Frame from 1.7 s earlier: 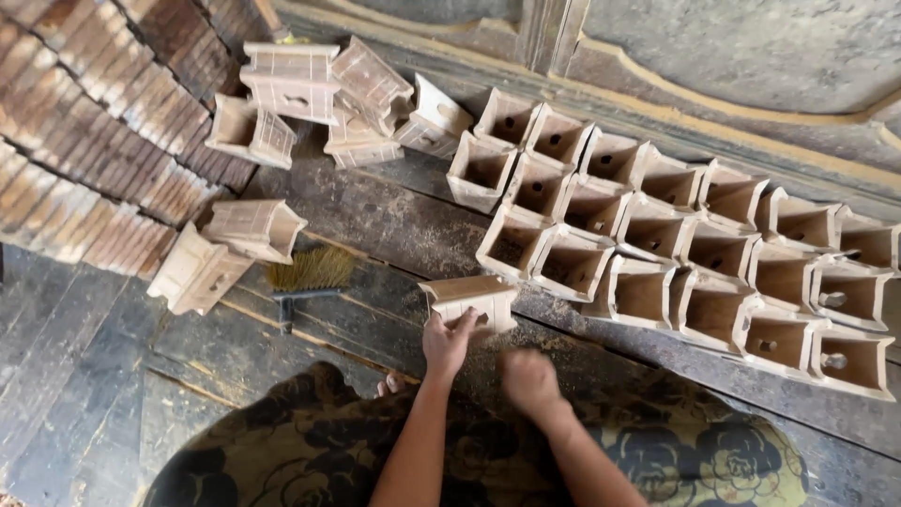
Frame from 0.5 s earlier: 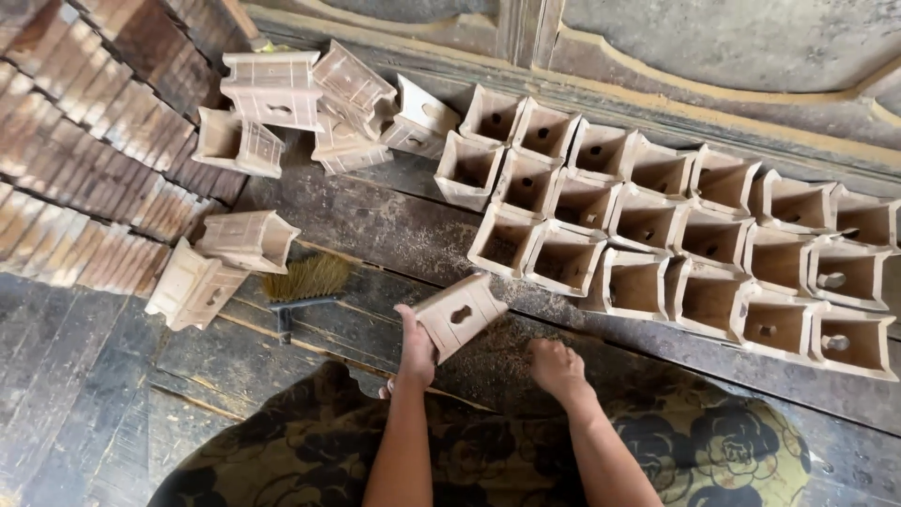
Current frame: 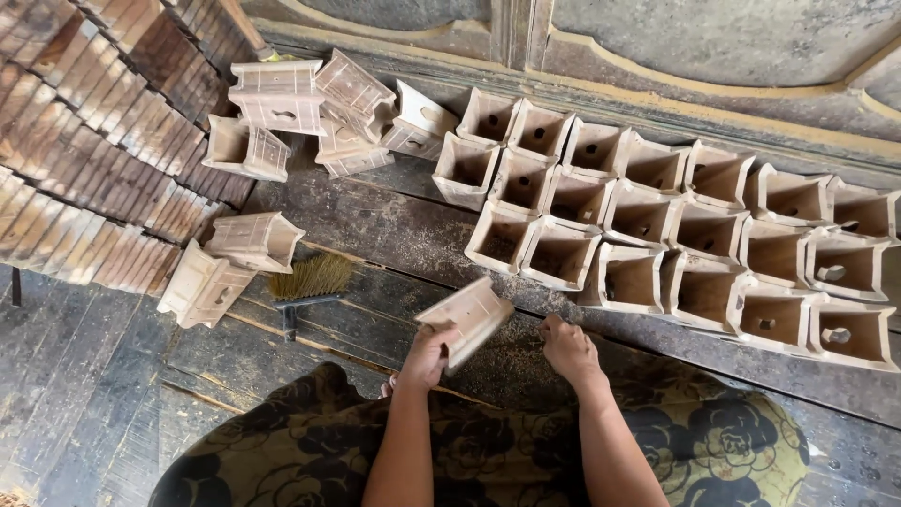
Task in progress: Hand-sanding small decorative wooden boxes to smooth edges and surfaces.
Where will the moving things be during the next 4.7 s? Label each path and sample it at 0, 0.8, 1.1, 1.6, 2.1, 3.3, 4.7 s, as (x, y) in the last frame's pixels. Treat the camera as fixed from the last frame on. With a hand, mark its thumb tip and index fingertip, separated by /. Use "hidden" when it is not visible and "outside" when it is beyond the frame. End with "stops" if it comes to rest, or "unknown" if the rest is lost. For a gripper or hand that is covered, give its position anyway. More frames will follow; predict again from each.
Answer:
small carved wooden box with keyhole cutouts: (466, 321) (465, 305) stops
small brown piece of sandpaper: (545, 331) (490, 301) (487, 297) (488, 296) (500, 300) (487, 315) (466, 333)
left hand: (462, 324)/(453, 319) (454, 307)/(454, 309) (456, 313)/(457, 311) (457, 314)/(458, 313) (456, 309)/(453, 306) (417, 292)/(447, 296) (424, 301)/(460, 302)
right hand: (548, 332)/(547, 332) (501, 313)/(494, 299) (492, 306)/(484, 295) (491, 307)/(484, 301) (507, 316)/(497, 311) (486, 318)/(479, 314) (485, 354)/(477, 352)

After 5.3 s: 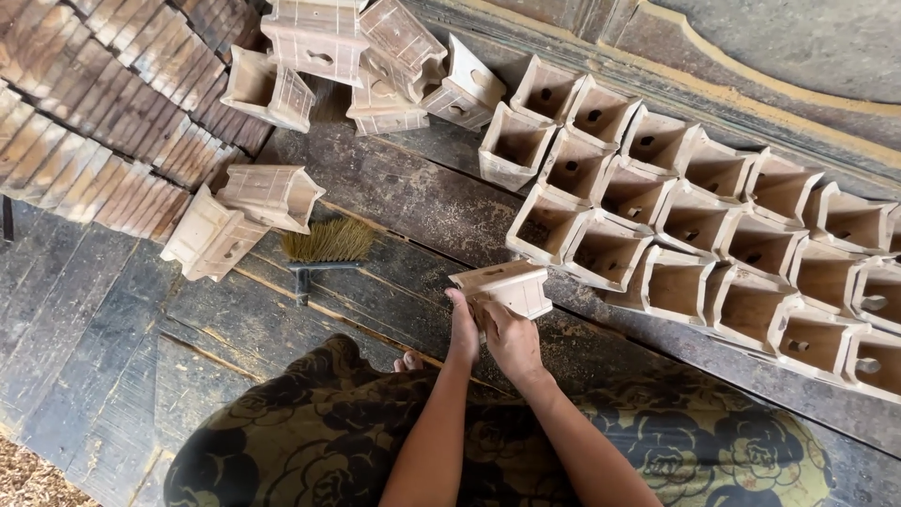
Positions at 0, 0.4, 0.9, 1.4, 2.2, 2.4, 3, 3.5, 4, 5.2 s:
small brown piece of sandpaper: (481, 306) (488, 322) (483, 306) (492, 326) (537, 293) (528, 289) (523, 301) (507, 299) (490, 297) (486, 304)
left hand: (451, 283)/(481, 312) (456, 289)/(478, 291) (451, 282)/(483, 313) (457, 286)/(484, 288) (489, 303)/(482, 302) (488, 303)/(484, 305) (491, 307)/(483, 310) (495, 289)/(496, 292) (478, 264)/(483, 267) (457, 266)/(471, 274)
right hand: (488, 315)/(482, 309) (500, 349)/(496, 347) (493, 317)/(485, 311) (505, 347)/(494, 348) (547, 303)/(540, 292) (537, 299)/(530, 288) (538, 317)/(530, 313) (539, 346)/(536, 346) (504, 305)/(496, 295) (498, 310)/(486, 303)

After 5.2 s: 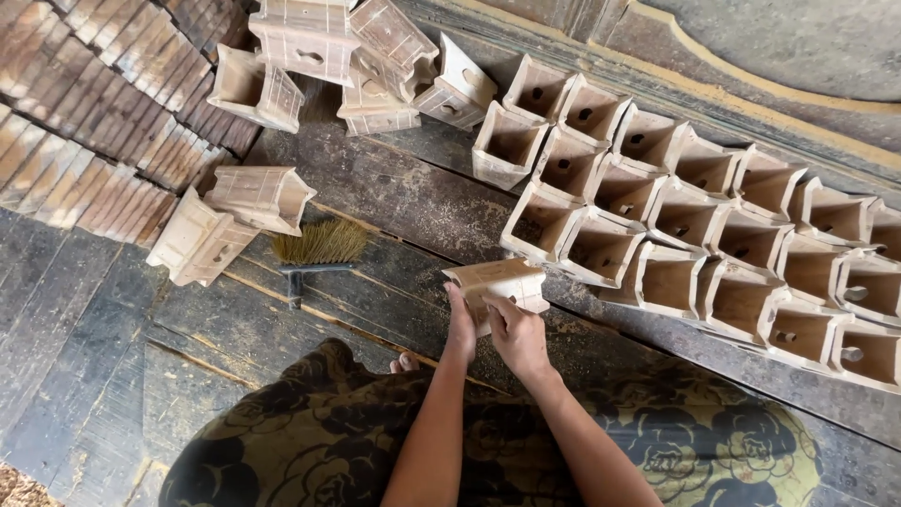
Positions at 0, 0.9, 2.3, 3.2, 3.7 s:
small brown piece of sandpaper: (481, 303) (485, 331) (524, 321) (535, 292) hidden
left hand: (453, 265)/(466, 274) (454, 270)/(465, 274) (496, 297)/(487, 289) (495, 284)/(498, 301) (488, 281)/(492, 294)
right hand: (494, 309)/(482, 302) (496, 341)/(483, 337) (534, 333)/(525, 329) (546, 302)/(539, 292) (533, 378)/(533, 379)

